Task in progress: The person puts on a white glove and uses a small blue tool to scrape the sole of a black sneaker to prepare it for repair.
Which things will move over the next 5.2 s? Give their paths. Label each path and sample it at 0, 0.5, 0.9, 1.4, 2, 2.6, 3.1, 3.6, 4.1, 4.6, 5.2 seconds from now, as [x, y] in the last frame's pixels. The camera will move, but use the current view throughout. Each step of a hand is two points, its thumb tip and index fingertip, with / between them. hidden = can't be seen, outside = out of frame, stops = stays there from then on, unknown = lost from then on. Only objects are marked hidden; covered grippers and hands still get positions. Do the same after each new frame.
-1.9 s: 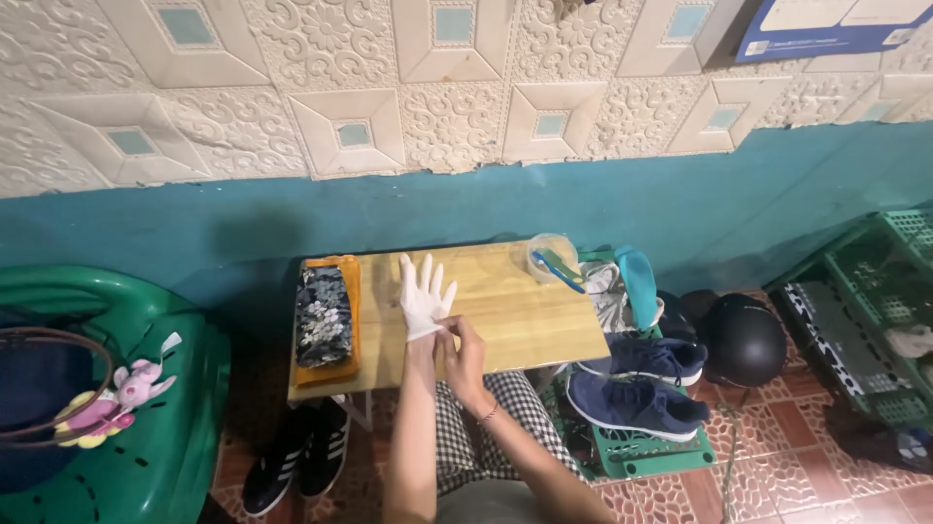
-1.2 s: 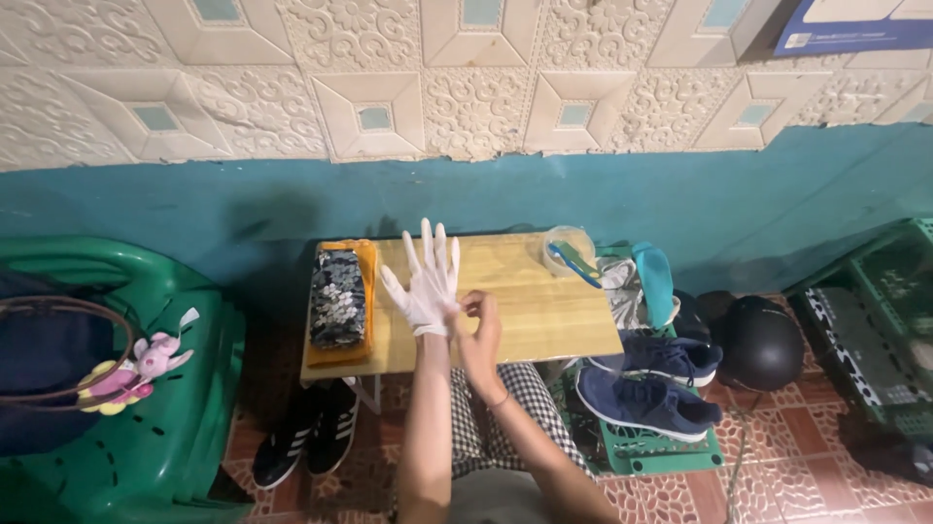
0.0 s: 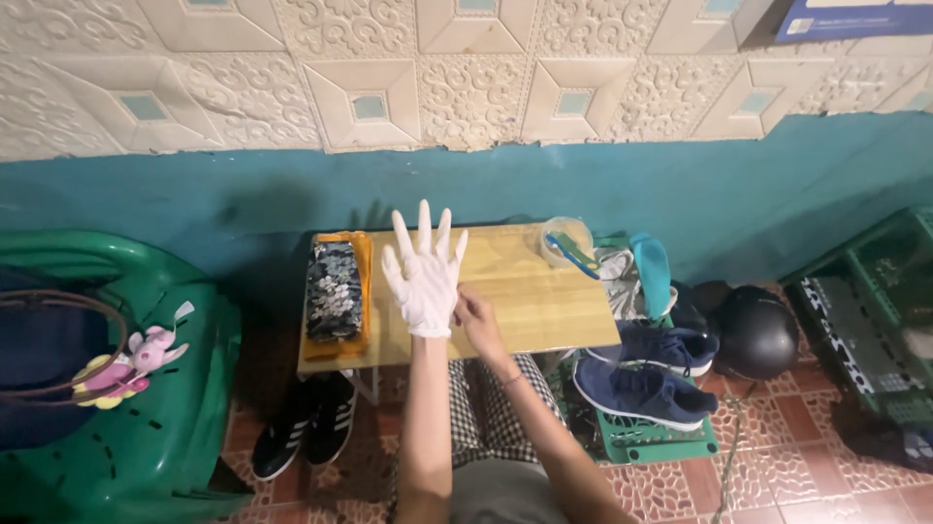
navy sneaker with white sole: [643, 394] [643, 394] [643, 394] [643, 394] [643, 394] [643, 394] [643, 394] [643, 394] [643, 394] [652, 392] [638, 347]
teal insole: [652, 274] [652, 274] [652, 274] [657, 268] [646, 263] [682, 336] [670, 330] [643, 287] [635, 299] stops
left hand: [384, 248]/[393, 212] [423, 227]/[392, 203] [490, 235]/[482, 207] [557, 286]/[556, 280] [587, 301]/[588, 298] [614, 320]/[617, 316] [617, 322]/[621, 320] [614, 312]/[617, 305] [617, 315]/[618, 309] [616, 324]/[615, 324] [483, 318]/[512, 293]
right hand: [453, 298]/[450, 307] [436, 345]/[444, 350] [488, 332]/[491, 335] [632, 303]/[638, 292] [628, 296]/[644, 285] [710, 337]/[704, 332] [692, 337]/[689, 323] [651, 301]/[657, 288] [671, 378]/[694, 370] [672, 381]/[693, 386] [689, 332]/[686, 330]

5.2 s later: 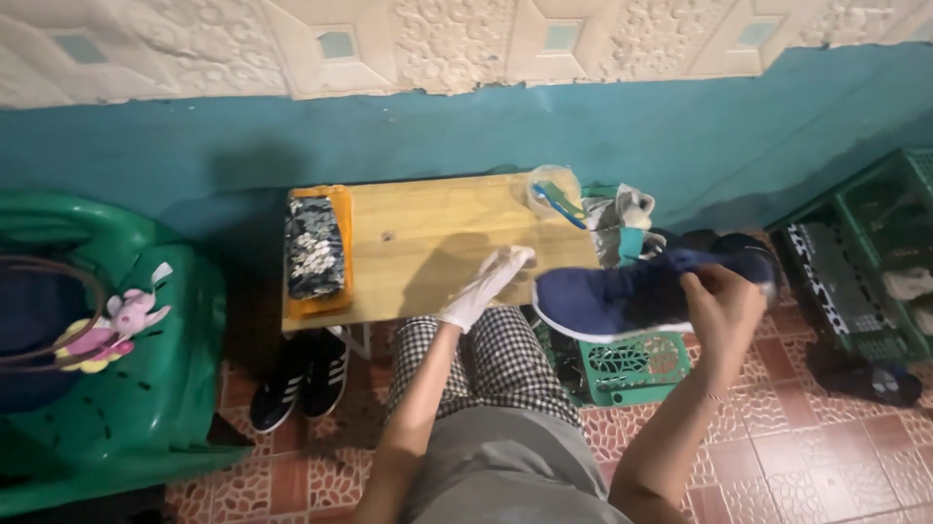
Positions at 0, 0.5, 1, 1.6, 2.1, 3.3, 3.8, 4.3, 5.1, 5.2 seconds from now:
navy sneaker with white sole: [641, 295] [449, 239] [437, 245] [443, 236] [440, 233] [443, 240] stops
left hand: [476, 271]/[505, 245] [407, 240]/[380, 234] [397, 187]/[387, 175] [422, 182]/[412, 175] [435, 211]/[434, 208] [458, 209]/[453, 213] [454, 138]/[447, 130] [464, 204]/[452, 199] [436, 205]/[437, 199] [434, 202]/[436, 191]
right hand: [686, 279]/[683, 277] [495, 224]/[497, 220] [487, 241]/[484, 212] [469, 231]/[476, 203] [475, 228]/[481, 207] [472, 231]/[475, 212] [472, 231]/[475, 213] [473, 232]/[477, 217] [455, 230]/[451, 222] [453, 232]/[452, 224]

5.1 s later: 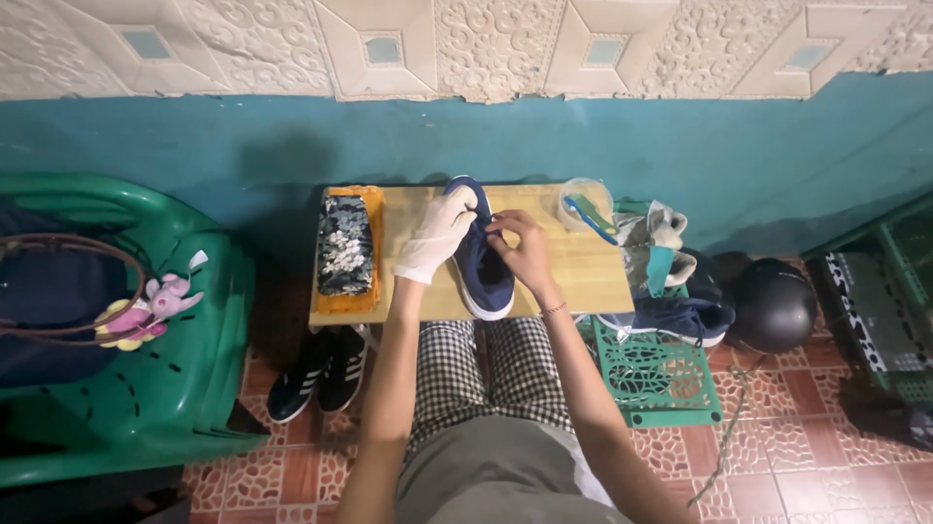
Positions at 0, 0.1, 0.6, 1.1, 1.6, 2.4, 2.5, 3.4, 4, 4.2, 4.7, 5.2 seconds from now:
left hand: [472, 213]/[474, 206] [470, 209]/[473, 199] [484, 240]/[475, 233] [488, 238]/[485, 235] [475, 214]/[463, 205] [392, 191]/[382, 184] [387, 189]/[374, 179] [483, 253]/[464, 215] [480, 267]/[461, 218] [476, 268]/[457, 214] [478, 268]/[467, 221] [468, 250]/[464, 245]
right hand: [488, 239]/[485, 230] [486, 241]/[486, 232] [500, 231]/[499, 226] [500, 231]/[508, 222] [529, 217]/[535, 212] [560, 207]/[563, 199] [558, 204]/[562, 195] [497, 246]/[505, 215] [496, 263]/[494, 215] [499, 265]/[495, 214] [498, 267]/[496, 216] [485, 239]/[478, 229]

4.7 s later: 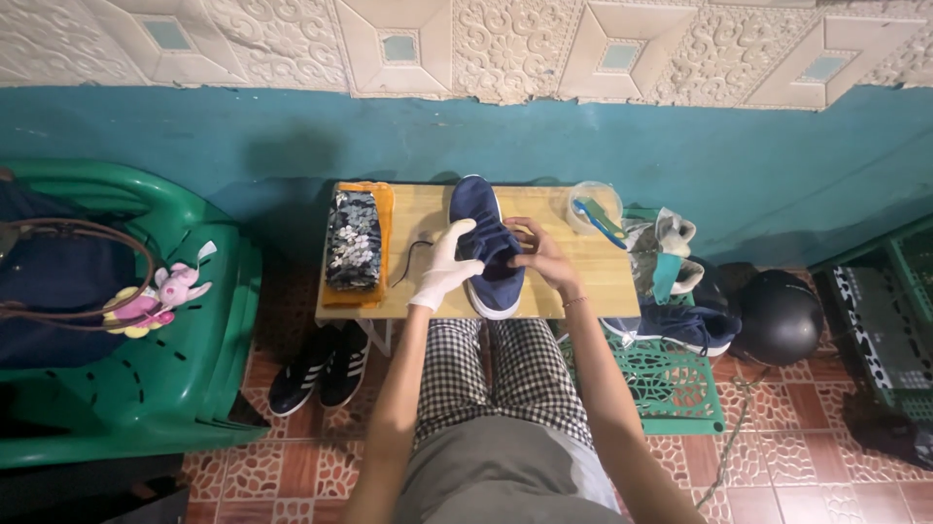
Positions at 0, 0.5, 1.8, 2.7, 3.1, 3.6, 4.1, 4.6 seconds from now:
left hand: [484, 269]/[475, 222] [475, 251]/[471, 246] [487, 239]/[486, 234] [473, 223]/[480, 219] [484, 244]/[480, 236] [482, 212]/[479, 211] [485, 239]/[480, 235] [478, 217]/[474, 214]
right hand: [504, 269]/[504, 218] [492, 240]/[486, 230] [492, 226]/[491, 224] [480, 233]/[485, 232] [488, 219]/[493, 218] [479, 237]/[483, 228] [492, 212]/[500, 209] [476, 240]/[480, 230]

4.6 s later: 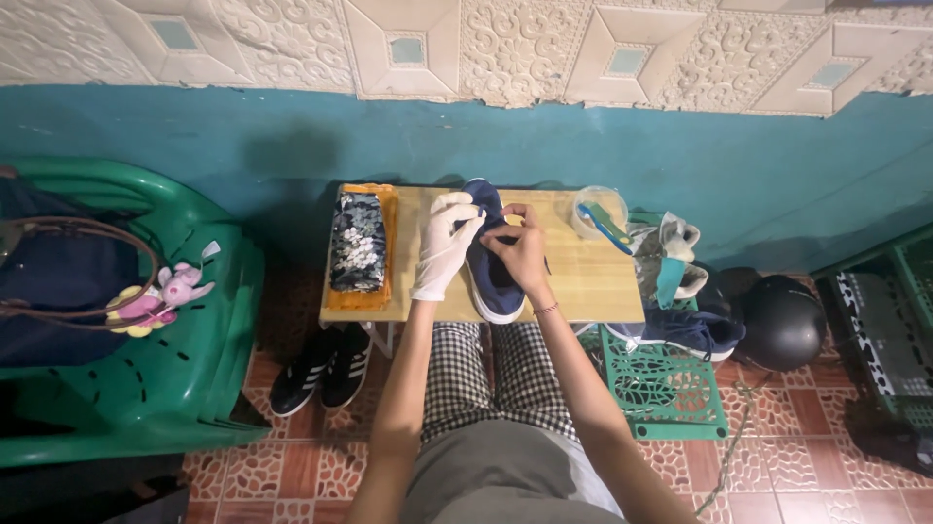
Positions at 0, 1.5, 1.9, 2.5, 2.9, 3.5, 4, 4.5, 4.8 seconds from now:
left hand: [482, 217]/[479, 213] [461, 229]/[466, 233] [449, 225]/[420, 205] [508, 238]/[511, 233] [511, 243]/[507, 239] [506, 236]/[514, 230] [500, 233]/[508, 238] [505, 234]/[508, 231] [507, 229]/[507, 233]
right hand: [480, 240]/[484, 230] [511, 245]/[517, 230] [506, 250]/[515, 232] [522, 222]/[527, 214] [517, 242]/[517, 233] [514, 238]/[517, 231] [517, 227]/[515, 226] [513, 236]/[515, 229] [509, 239]/[511, 228]

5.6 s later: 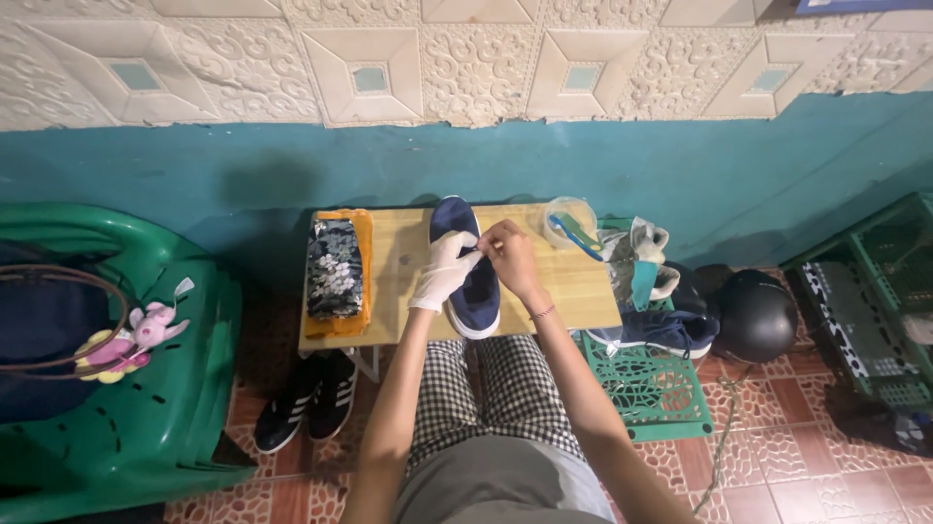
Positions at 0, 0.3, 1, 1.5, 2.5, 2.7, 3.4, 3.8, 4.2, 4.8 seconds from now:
left hand: [484, 253]/[480, 241] [481, 248]/[481, 243] [483, 250]/[479, 241] [482, 230]/[482, 230] [480, 228]/[475, 231] [477, 219]/[473, 219] [482, 227]/[481, 227] [481, 221]/[479, 218] [489, 243]/[487, 238] [477, 241]/[480, 236]
right hand: [477, 243]/[479, 242] [482, 250]/[485, 242] [474, 240]/[476, 235] [481, 262]/[485, 255] [484, 233]/[489, 226] [479, 247]/[483, 238] [483, 235]/[491, 223] [485, 241]/[488, 232] stops

